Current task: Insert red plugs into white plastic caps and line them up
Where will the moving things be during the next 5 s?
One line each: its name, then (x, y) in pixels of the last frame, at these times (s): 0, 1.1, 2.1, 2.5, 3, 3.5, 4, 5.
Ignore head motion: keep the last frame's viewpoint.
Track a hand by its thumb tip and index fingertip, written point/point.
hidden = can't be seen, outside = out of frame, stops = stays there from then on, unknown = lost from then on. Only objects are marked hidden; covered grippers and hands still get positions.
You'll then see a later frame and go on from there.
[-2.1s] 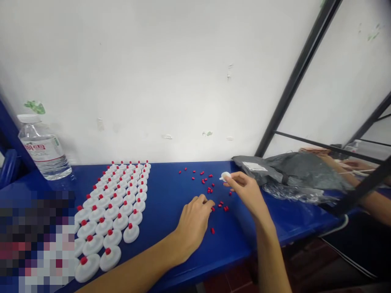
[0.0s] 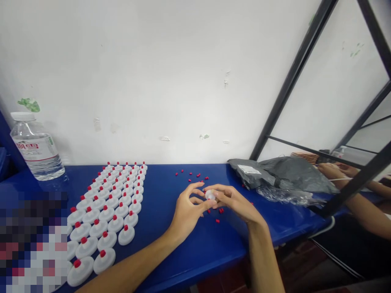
white plastic cap: (210, 196) (206, 196) (201, 194) (206, 191) (127, 258) (129, 252) stops
small red plug: hidden hidden hidden (208, 186) (130, 249) (129, 244) stops
bunch of small red plugs: (209, 203) (209, 203) (209, 203) (209, 203) (209, 203) (209, 203) (209, 203) (209, 191)
left hand: (215, 201)/(206, 186) (218, 201)/(208, 198) (211, 193)/(204, 194) (222, 225)/(216, 242) unknown
right hand: (214, 192)/(205, 191) (215, 190)/(211, 196) (204, 199)/(201, 196) (205, 191)/(205, 189) (126, 262)/(125, 249) (261, 196)/(258, 198) (249, 192)/(245, 186) (220, 182)/(218, 185)

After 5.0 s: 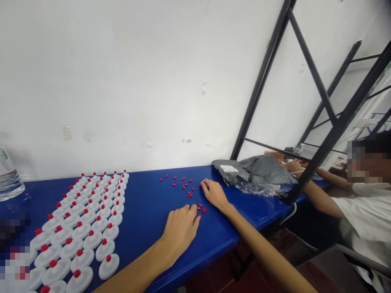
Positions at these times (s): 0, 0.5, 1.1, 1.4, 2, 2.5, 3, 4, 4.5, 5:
bunch of small red plugs: (191, 194) (189, 193) (189, 195) (186, 192) (185, 195) (189, 195) (197, 195) (200, 197) (203, 198) (204, 197)
left hand: (197, 214)/(195, 217) (194, 214)/(193, 222) (197, 217)/(197, 213) (195, 217)/(197, 215) (193, 221)/(198, 218) (190, 205)/(181, 190) (196, 189)/(190, 185) (199, 193)/(189, 180) (207, 198)/(195, 185) (206, 198)/(201, 187)
right hand: (203, 183)/(201, 186) (202, 170)/(194, 174) (189, 172)/(179, 173) (168, 165)/(164, 174) (175, 174)/(173, 180) (192, 173)/(182, 183) (200, 179)/(192, 176) (205, 173)/(195, 171) (209, 168)/(197, 174) (207, 169)/(197, 175)

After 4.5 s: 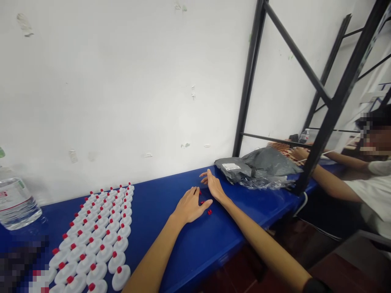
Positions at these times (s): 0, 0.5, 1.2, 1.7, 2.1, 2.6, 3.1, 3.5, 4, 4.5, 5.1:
bunch of small red plugs: (203, 201) (204, 199) (211, 189) hidden hidden hidden (183, 189) (177, 188) (173, 187) (167, 187) (168, 187)
left hand: (210, 200)/(199, 188) (210, 200)/(205, 189) (214, 191)/(213, 187) (213, 193)/(210, 192) (215, 192)/(213, 197) (210, 186)/(211, 195) (185, 181)/(179, 185) (179, 181)/(172, 185) (174, 181)/(167, 184) (166, 181)/(160, 185) (167, 182)/(160, 183)
right hand: (209, 170)/(200, 177) (208, 170)/(199, 177) (215, 166)/(205, 173) (215, 166)/(206, 175) (214, 166)/(206, 176) (216, 166)/(207, 177) (217, 166)/(207, 177) (210, 182)/(205, 193) (187, 209)/(188, 200) (195, 198)/(196, 199) (196, 193)/(202, 202)

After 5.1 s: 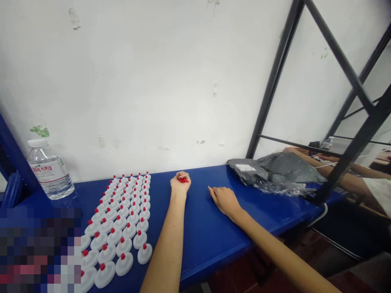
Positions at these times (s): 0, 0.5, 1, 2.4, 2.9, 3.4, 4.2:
right hand: (209, 188)/(215, 198) (209, 185)/(217, 200) (201, 176)/(209, 178) (192, 153)/(196, 163) (186, 157)/(185, 170) (207, 151)/(199, 164) (191, 169)/(191, 170)

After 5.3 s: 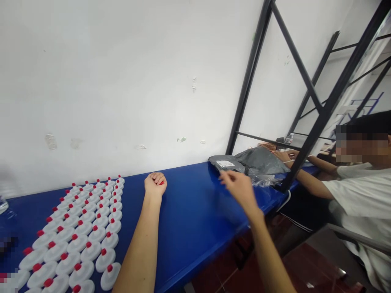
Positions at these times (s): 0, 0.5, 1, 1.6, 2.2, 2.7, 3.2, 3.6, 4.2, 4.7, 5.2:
small clear plastic bag: (265, 180) (264, 181) (265, 168) (187, 183) (187, 181) (183, 184) (186, 190) (189, 185) (190, 184) (185, 182) (186, 181)
left hand: (157, 175)/(150, 178) (157, 176)/(151, 180) (159, 173)/(153, 179) (174, 175)/(171, 181) (181, 172)/(178, 184) (178, 172)/(178, 184) (180, 170)/(179, 183) (188, 173)/(183, 187) (186, 181)/(185, 191) (180, 178)/(179, 187) (181, 173)/(179, 182)
right hand: (224, 173)/(221, 179) (278, 180)/(280, 182) (283, 165)/(278, 164) (185, 171)/(183, 170) (191, 168)/(186, 169) (184, 182)/(179, 171) (186, 180)/(183, 175) (195, 176)/(189, 173) (195, 177)/(190, 174) (194, 179)/(184, 182) (193, 185)/(181, 176)

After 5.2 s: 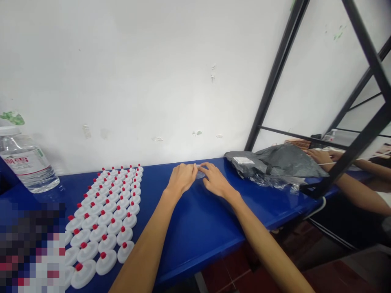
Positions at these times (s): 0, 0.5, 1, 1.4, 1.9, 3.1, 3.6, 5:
bunch of small red plugs: hidden (193, 180) (192, 176) (192, 173) (190, 183) (187, 187) (188, 188) (184, 172)
small clear plastic bag: (200, 173) (194, 181) (191, 184) (189, 187) (189, 186) (188, 185) (188, 184) (185, 167)
left hand: (196, 165)/(193, 175) (193, 151)/(189, 164) (200, 152)/(191, 165) (198, 155)/(193, 167) (197, 157)/(193, 167) (193, 161)/(195, 152) (193, 163)/(197, 158) (176, 161)/(179, 157)
right hand: (207, 178)/(195, 168) (201, 184)/(194, 184) (200, 185)/(192, 189) (200, 186)/(192, 191) (200, 185)/(192, 191) (201, 184)/(193, 189) (201, 184)/(193, 189) (203, 168)/(205, 170)

